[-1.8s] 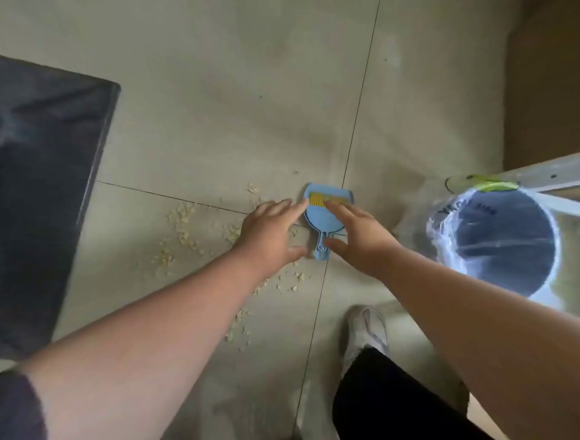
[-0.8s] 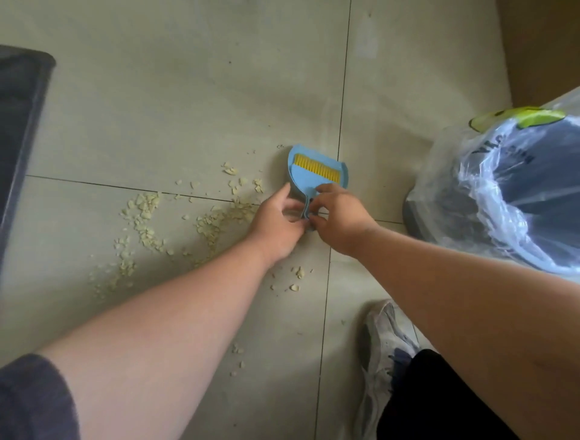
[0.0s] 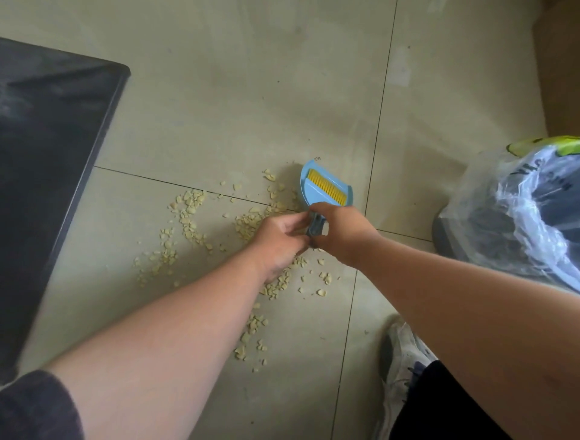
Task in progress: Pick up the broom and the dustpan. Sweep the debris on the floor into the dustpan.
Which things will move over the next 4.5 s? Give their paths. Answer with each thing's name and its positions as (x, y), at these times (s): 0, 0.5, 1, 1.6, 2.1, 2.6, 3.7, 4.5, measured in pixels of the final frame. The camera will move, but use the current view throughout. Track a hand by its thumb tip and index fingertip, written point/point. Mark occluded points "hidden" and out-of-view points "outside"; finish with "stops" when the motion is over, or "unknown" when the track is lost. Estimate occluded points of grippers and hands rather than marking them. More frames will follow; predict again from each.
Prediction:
small blue dustpan: (324, 189) (312, 191) (299, 202) (216, 238) (122, 256) (88, 235) (202, 173) (141, 158)
blue hand brush with yellow bristles: (322, 192) (314, 197) (317, 185) (271, 197) (252, 212) (332, 191) (320, 156) (270, 168)
pale yellow flake debris: (240, 249) (240, 249) (240, 249) (240, 249) (240, 249) (240, 249) (240, 249) (241, 271)
left hand: (309, 245)/(312, 216) (303, 240)/(304, 217) (276, 239)/(269, 217) (156, 267)/(178, 245) (99, 303)/(121, 268) (83, 279)/(82, 257) (186, 208)/(185, 191) (124, 187)/(118, 166)
right hand: (308, 238)/(310, 209) (307, 223)/(313, 211) (342, 189)/(330, 175) (325, 170)/(303, 167) (281, 218)/(278, 195) (353, 197)/(347, 197) (336, 161)/(340, 140) (282, 160)/(281, 170)

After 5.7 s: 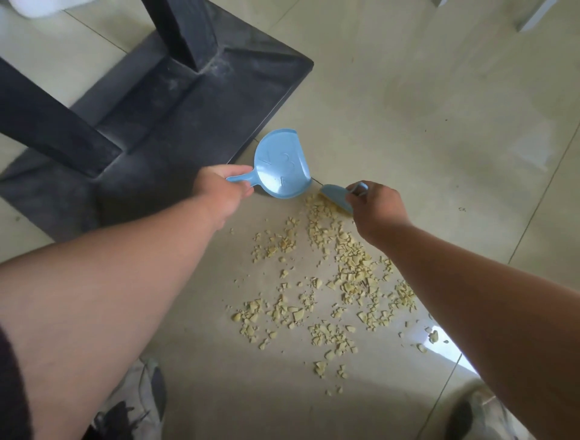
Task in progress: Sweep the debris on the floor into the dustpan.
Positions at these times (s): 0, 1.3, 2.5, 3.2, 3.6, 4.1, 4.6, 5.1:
small blue dustpan: (280, 165) (251, 188) (226, 200) (226, 202) (217, 208) (200, 214) (207, 217) (206, 222)
blue hand brush with yellow bristles: (337, 198) (298, 223) (254, 246) (275, 214) (280, 255) (220, 290) (274, 272) (219, 304)
pale yellow flake debris: (335, 281) (329, 287) (319, 295) (325, 292) (320, 304) (338, 283) (344, 293) (346, 283)
left hand: (249, 185)/(254, 167) (218, 212)/(221, 197) (194, 228)/(195, 211) (196, 234)/(194, 217) (183, 237)/(183, 220) (167, 247)/(164, 230) (173, 250)/(171, 233) (171, 252)/(170, 236)
right hand: (353, 193)/(345, 196) (313, 215)/(303, 217) (267, 238)/(260, 239) (290, 211)/(281, 213) (292, 246)/(286, 250) (230, 278)/(232, 285) (292, 263)/(288, 267) (236, 294)/(234, 298)

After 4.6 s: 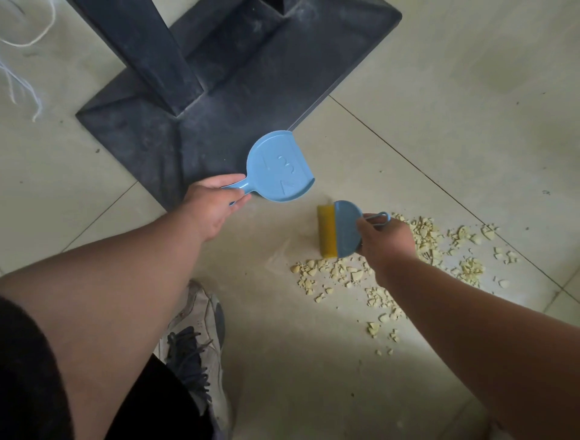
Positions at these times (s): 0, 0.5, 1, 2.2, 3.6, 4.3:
small blue dustpan: (278, 167) (278, 172) (277, 184) (324, 203) (332, 235) (334, 222)
blue hand brush with yellow bristles: (343, 229) (290, 250) (283, 262) (345, 292) (420, 291) (417, 257)
pale yellow flake debris: (399, 263) (401, 254) (405, 257) (417, 250) (414, 244) (428, 258)
left hand: (244, 195)/(243, 179) (242, 197)/(242, 181) (241, 206)/(242, 190) (279, 213)/(289, 199) (287, 235)/(293, 228) (291, 217)/(294, 210)
right hand: (363, 222)/(357, 225) (308, 242)/(303, 247) (302, 254)/(300, 256) (362, 278)/(360, 284) (431, 273)/(431, 279) (436, 237)/(435, 244)

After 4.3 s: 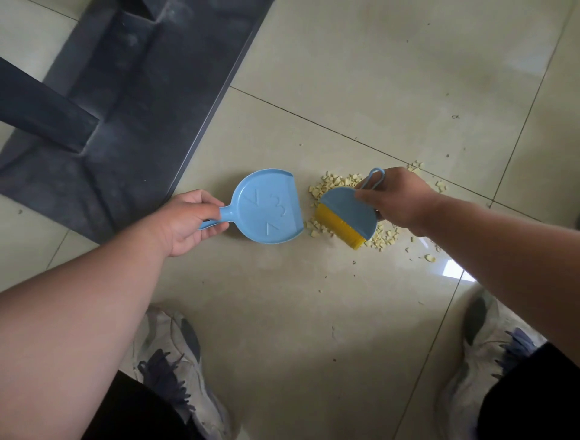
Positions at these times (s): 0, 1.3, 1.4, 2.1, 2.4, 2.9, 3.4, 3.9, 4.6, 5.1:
small blue dustpan: (266, 207) (254, 217) (253, 213) (269, 178) (262, 144) (247, 126) (262, 127) (307, 117) (311, 116) (317, 115)
blue hand brush with yellow bristles: (347, 216) (335, 199) (325, 188) (364, 180) (375, 124) (308, 129) (326, 158) (396, 121) (395, 130) (421, 143)
pale yellow flake debris: (362, 213) (361, 229) (354, 227) (362, 222) (364, 212) stops
left hand: (223, 216)/(221, 209) (212, 226)/(213, 220) (210, 222)/(210, 216) (229, 192)/(232, 182) (226, 166)/(226, 157) (223, 156)/(222, 149) (258, 168)/(240, 145) (284, 154)/(284, 155) (282, 154)/(275, 151) (288, 147)/(286, 145)
right hand: (357, 191)/(359, 198) (354, 186)/(355, 190) (344, 177)/(343, 181) (385, 176)/(384, 177) (399, 112)/(392, 113) (323, 131)/(313, 131) (342, 155)/(330, 155) (414, 119)/(400, 121) (416, 126)/(401, 123) (442, 139)/(425, 143)

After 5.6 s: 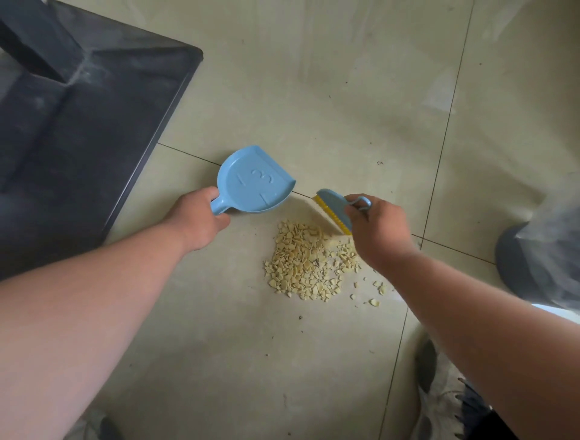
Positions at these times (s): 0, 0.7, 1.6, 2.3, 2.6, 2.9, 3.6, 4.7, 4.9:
small blue dustpan: (254, 181) (304, 187) (328, 202) (328, 220) (327, 223) (334, 231) (365, 270) (369, 272) (352, 260)
blue hand brush with yellow bristles: (334, 210) (363, 226) (380, 255) (442, 284) (391, 287) (401, 287) (434, 359) (415, 357) (398, 328)
pale yellow flake debris: (307, 259) (314, 259) (323, 268) (323, 285) (325, 287) (333, 300) (364, 324) stops
left hand: (222, 215)/(221, 212) (268, 213)/(269, 210) (291, 224)/(290, 220) (287, 241)/(287, 238) (285, 244)/(285, 242) (289, 250)/(289, 247) (317, 278)/(319, 274) (320, 280)/(322, 274) (304, 270)/(306, 268)
right hand: (354, 205)/(341, 203) (382, 225)/(371, 230) (396, 257)/(388, 266) (466, 280)/(462, 295) (405, 282)/(404, 304) (423, 282)/(413, 284) (453, 356)/(443, 364) (436, 356)/(424, 362) (422, 325)/(411, 340)

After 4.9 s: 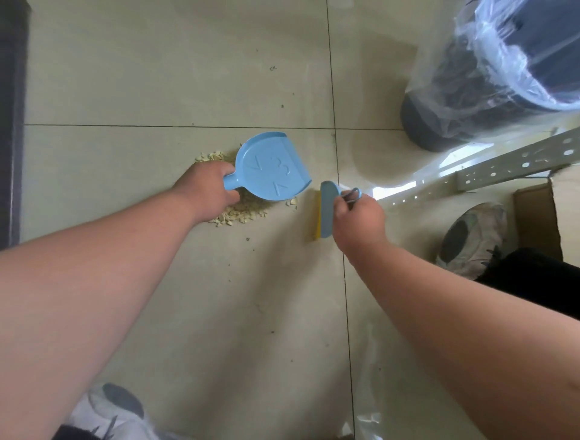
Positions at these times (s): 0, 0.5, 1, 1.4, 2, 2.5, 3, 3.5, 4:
small blue dustpan: (270, 168) (223, 160) (183, 162) (182, 198) (172, 203) (163, 235) (156, 239) (158, 248) (172, 232)
blue hand brush with yellow bristles: (327, 210) (282, 182) (304, 150) (281, 150) (277, 120) (224, 145) (191, 135) (206, 127) (232, 148)
pale yellow flake debris: (238, 200) (214, 198) (184, 206) (201, 182) (192, 178) (168, 188) (167, 187) (170, 194) (175, 189)
left hand: (230, 194)/(231, 191) (189, 195)/(190, 190) (147, 210)/(140, 209) (149, 240)/(146, 239) (138, 245)/(133, 244) (129, 282)/(119, 282) (136, 280)/(121, 285) (122, 274)/(109, 292) (130, 259)/(113, 270)
right hand: (344, 199)/(340, 215) (299, 165)/(298, 183) (322, 133)/(321, 152) (293, 140)/(295, 159) (292, 114)/(288, 128) (239, 136)/(238, 151) (207, 123)/(197, 133) (221, 116)/(211, 120) (245, 142)/(251, 157)

